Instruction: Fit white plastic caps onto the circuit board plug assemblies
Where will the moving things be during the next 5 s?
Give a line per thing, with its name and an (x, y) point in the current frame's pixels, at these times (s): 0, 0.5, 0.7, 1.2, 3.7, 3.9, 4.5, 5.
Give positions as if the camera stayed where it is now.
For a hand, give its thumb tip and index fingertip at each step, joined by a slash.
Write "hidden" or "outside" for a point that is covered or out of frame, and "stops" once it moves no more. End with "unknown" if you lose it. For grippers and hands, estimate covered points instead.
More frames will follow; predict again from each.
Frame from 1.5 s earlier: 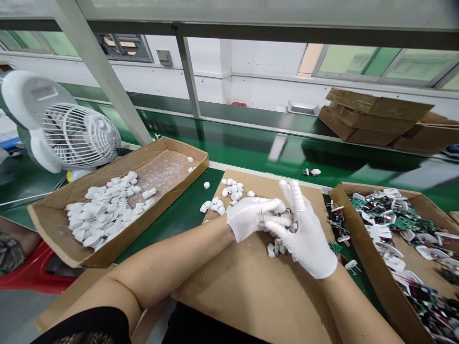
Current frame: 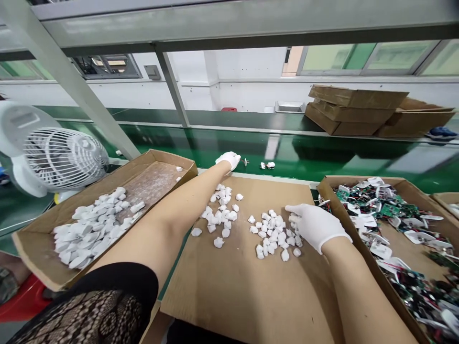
circuit board plug assembly with white cap: (242, 161) (230, 163) (230, 163) (230, 163) (230, 163) (230, 163) hidden hidden
green circuit board plug assembly: hidden hidden hidden hidden (268, 206) (266, 199) (254, 188) (253, 188)
left hand: (241, 157)/(239, 162) (244, 202)/(241, 196) (258, 200)/(259, 196) (262, 206)/(265, 201) unknown
right hand: (296, 218)/(285, 210) (288, 202)/(285, 194) (280, 201)/(276, 194) (276, 209)/(270, 199) (268, 209)/(263, 203) (284, 198)/(280, 199) (285, 193)/(282, 188) (286, 194)/(284, 189)

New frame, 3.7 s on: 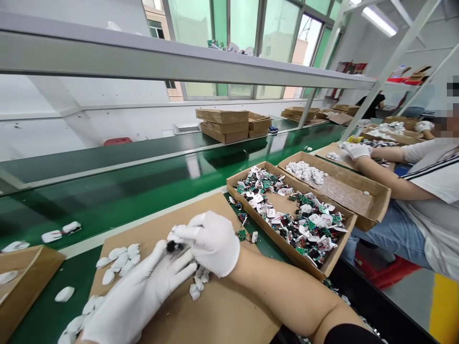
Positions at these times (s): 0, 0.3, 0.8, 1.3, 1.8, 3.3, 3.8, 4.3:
green circuit board plug assembly: (174, 244) (172, 236) (153, 234) (154, 233) (146, 238) (163, 246) (159, 246) (160, 244)
right hand: (174, 248)/(168, 244) (189, 224)/(188, 226) (187, 219)/(186, 215) (188, 220)/(187, 214) (184, 219)/(184, 228) (170, 244)/(168, 237) (173, 252)/(159, 235) (170, 250)/(167, 231)

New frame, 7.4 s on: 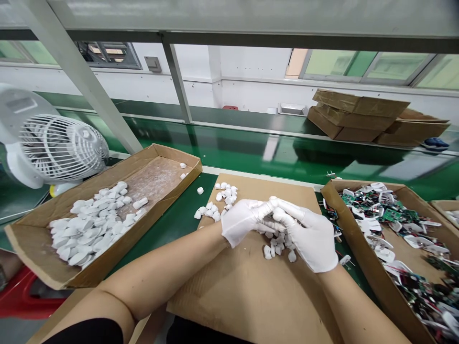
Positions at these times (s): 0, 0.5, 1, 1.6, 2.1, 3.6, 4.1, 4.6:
white plastic cap: (278, 213) (275, 210) (273, 207) (273, 208) (273, 210) (276, 205) (273, 206) (269, 207)
right hand: (277, 211)/(273, 201) (257, 223)/(268, 191) (265, 215)/(270, 194) (273, 209)/(271, 194) (262, 217)/(274, 189) (269, 219)/(279, 189) (266, 221)/(268, 195) (265, 215)/(271, 191)

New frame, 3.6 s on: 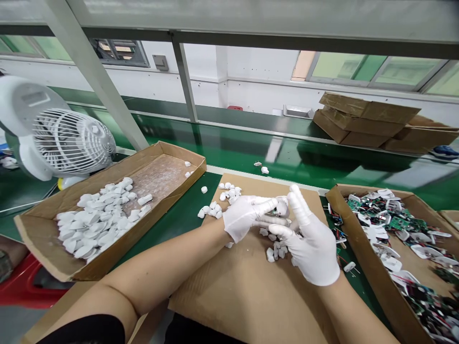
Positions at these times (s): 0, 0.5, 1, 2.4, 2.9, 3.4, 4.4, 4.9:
right hand: (275, 222)/(285, 192) (271, 223)/(273, 197) (270, 217)/(276, 193) (273, 217)/(276, 200) (273, 219)/(279, 197) (273, 219)/(278, 196) (280, 210)/(278, 199) (273, 215)/(279, 191)

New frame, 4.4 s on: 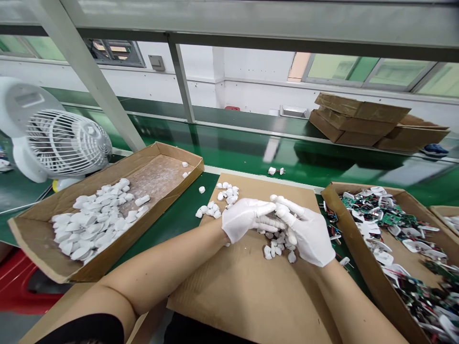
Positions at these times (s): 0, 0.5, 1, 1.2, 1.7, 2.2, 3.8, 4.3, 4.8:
green circuit board plug assembly: (277, 208) (274, 206) (266, 187) (250, 169) (231, 157) (226, 159) (226, 159) hidden hidden
white plastic cap: (281, 208) (274, 208) (259, 191) (244, 173) (226, 157) (220, 158) (220, 158) hidden hidden
green circuit board plug assembly: hidden hidden hidden hidden hidden hidden (319, 201) (279, 207) (276, 204)
right hand: (277, 208)/(275, 198) (270, 213)/(276, 190) (280, 209)/(286, 190) (290, 214)/(289, 203) (280, 218)/(276, 210) (292, 204)/(286, 197) (317, 200)/(319, 208) (283, 202)/(285, 218) (291, 199)/(286, 197)

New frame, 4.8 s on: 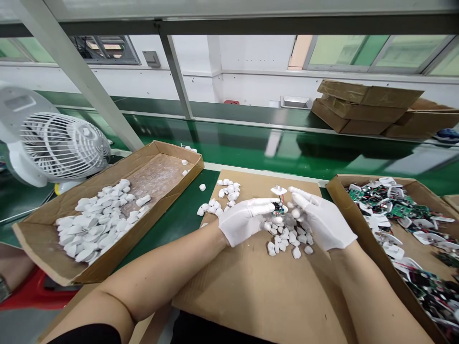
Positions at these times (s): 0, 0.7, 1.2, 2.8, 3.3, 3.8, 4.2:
green circuit board plug assembly: (278, 200) (267, 192) (271, 192) (274, 201) (275, 204) (269, 204) (270, 203)
left hand: (277, 206)/(285, 205) (265, 191)/(271, 192) (264, 191)/(273, 192) (275, 200)/(282, 199) unknown
right hand: (294, 194)/(289, 192) (292, 194)/(287, 197) (294, 192)/(287, 193) (282, 203)/(278, 191) (281, 207)/(278, 191) (272, 218)/(268, 192) (277, 207)/(275, 189)

